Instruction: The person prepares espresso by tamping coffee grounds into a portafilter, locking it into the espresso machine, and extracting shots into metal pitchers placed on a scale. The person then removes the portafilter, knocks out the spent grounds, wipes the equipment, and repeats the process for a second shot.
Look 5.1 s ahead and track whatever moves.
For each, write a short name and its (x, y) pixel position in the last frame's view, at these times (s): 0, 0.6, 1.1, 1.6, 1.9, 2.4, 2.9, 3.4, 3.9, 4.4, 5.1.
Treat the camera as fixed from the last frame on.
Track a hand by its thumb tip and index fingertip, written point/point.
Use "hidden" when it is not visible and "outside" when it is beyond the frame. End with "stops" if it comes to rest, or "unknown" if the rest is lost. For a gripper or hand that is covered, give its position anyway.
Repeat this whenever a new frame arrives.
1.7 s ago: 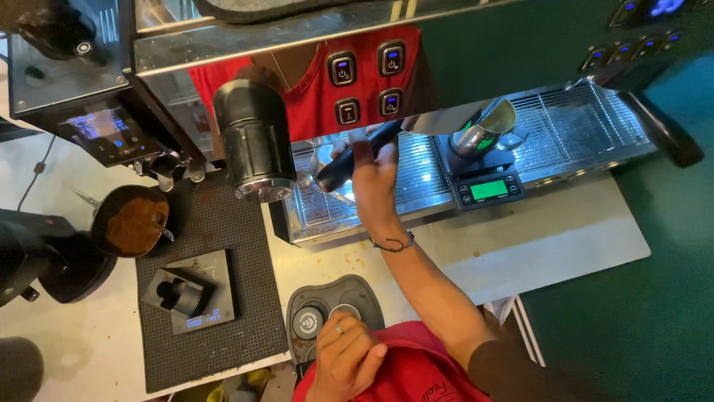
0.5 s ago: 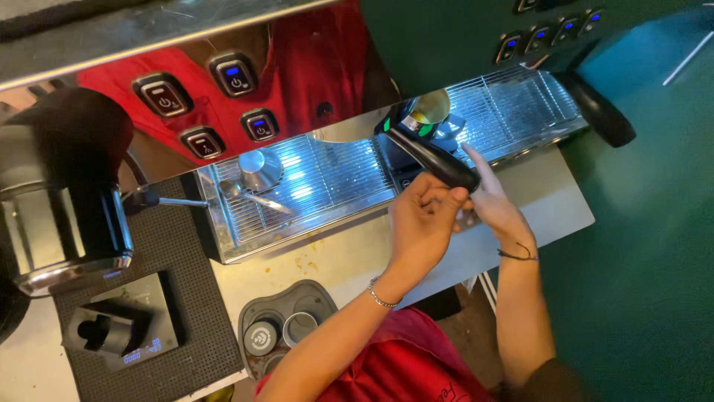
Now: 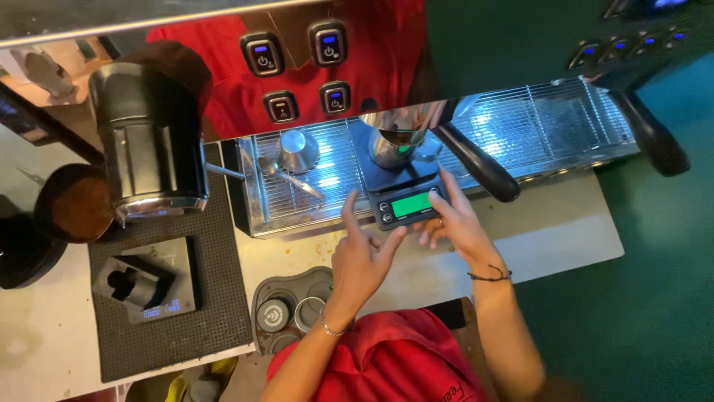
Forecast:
black scale with green display: (399, 184) (377, 187) stops
steel pitcher with green sticker: (396, 142) (367, 147) stops
needle tool with orange handle: hidden hidden hidden hidden hidden hidden (331, 254) (314, 288) (216, 241) stops
black-handled steel portafilter: (641, 121) (641, 121) (641, 121) (641, 121) (641, 121) (641, 121) hidden hidden hidden hidden (658, 125)
left hand: (403, 232)/(354, 194) (377, 262)/(338, 226) (353, 268)/(326, 242) (319, 287)/(313, 279) (312, 294)/(309, 285) (312, 295)/(312, 285) (306, 297)/(310, 292) (254, 317)/(270, 314) (232, 325)/(250, 323) (241, 314)/(258, 317) (284, 300)/(296, 319)
right hand: (431, 194)/(437, 169) (578, 133)/(600, 105) (622, 118)/(669, 51) (369, 253)/(369, 223) (351, 218)/(353, 199) (348, 214)/(351, 211) (325, 263)/(323, 245) (309, 296)/(310, 282) (216, 249)/(218, 230) (255, 296)/(259, 278) (688, 112)/(602, 128)

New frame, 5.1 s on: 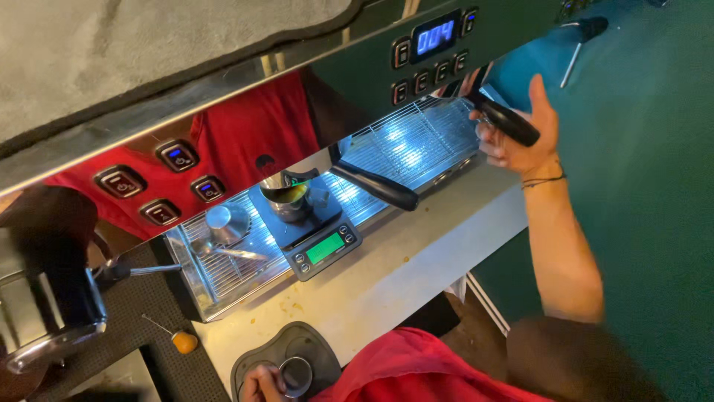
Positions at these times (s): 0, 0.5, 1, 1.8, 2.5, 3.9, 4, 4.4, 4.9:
black-handled steel portafilter: (493, 112) (459, 121) (411, 122) (382, 331) outside outside outside outside outside
left hand: (262, 366)/(280, 380) (276, 353)/(293, 360) (271, 361)/(289, 368) outside outside outside outside outside outside
right hand: (527, 89)/(473, 118) (459, 130)/(450, 129) (401, 136)/(394, 139) (413, 373)/(410, 365) outside outside outside outside outside

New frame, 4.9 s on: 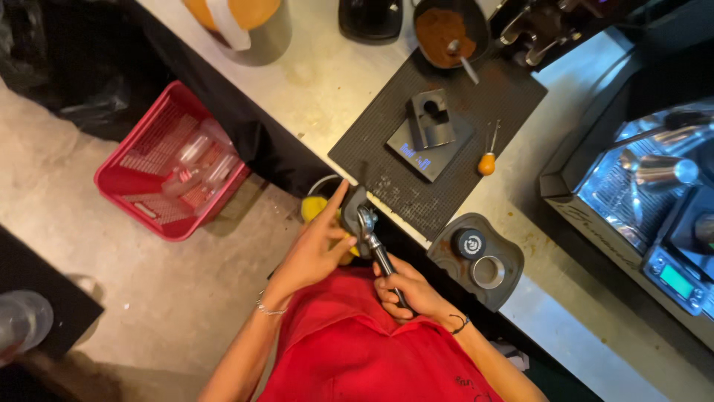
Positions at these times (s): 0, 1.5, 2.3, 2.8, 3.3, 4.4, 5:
black-handled steel portafilter: (373, 240) (427, 246) (576, 336) (535, 320) (487, 198) (445, 145) (445, 145)
yellow and grey cloth: (337, 214) (344, 229) (331, 225) stops
metal dosing ring: (488, 271) (488, 271) (519, 286) (544, 298) (482, 169) (442, 115) (442, 115)
left hand: (356, 238)/(341, 174) (320, 225)/(327, 198) (494, 282)/(513, 272) (527, 316)/(560, 284) (481, 217)/(475, 187) (433, 210)/(437, 199) (446, 222)/(430, 227)
right hand: (380, 284)/(374, 273) (433, 297)/(420, 281) (553, 357)/(546, 345) (537, 342)/(530, 326) (481, 225)/(479, 217) (541, 244)/(546, 237) (550, 291)/(555, 286)

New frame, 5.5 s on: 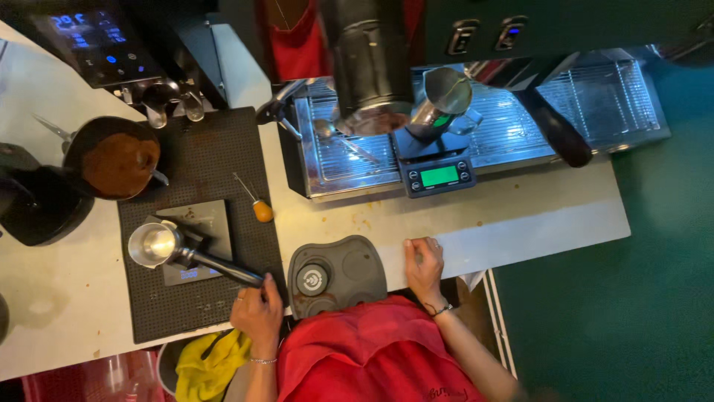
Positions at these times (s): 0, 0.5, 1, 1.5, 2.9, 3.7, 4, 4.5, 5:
black-handled steel portafilter: (186, 256) (186, 256) (186, 256) (179, 259) (160, 135) (264, 164) stops
metal dosing ring: (153, 245) (153, 245) (153, 245) (147, 245) (160, 105) stops
left hand: (265, 276)/(264, 295) (254, 279)/(258, 285) (254, 281)/(259, 293) (262, 280)/(263, 294) (256, 283)/(258, 301) (263, 277)/(266, 296) (262, 271)/(267, 286) (252, 274)/(262, 288) (249, 277)/(261, 290)
right hand: (410, 244)/(409, 249) (463, 238)/(463, 236) (414, 241)/(414, 242) (199, 294)/(217, 278) (172, 160)/(182, 160) (380, 255)/(378, 249) (459, 241)/(461, 235) (464, 238)/(466, 233) (489, 244)/(484, 259)

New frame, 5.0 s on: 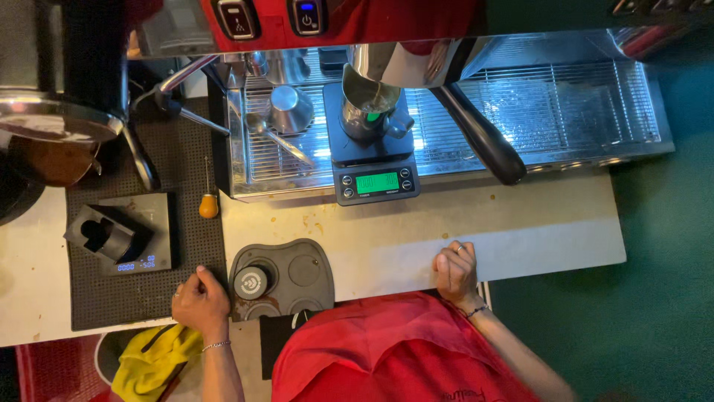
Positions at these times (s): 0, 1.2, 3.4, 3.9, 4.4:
right hand: (443, 257)/(440, 273) outside unknown

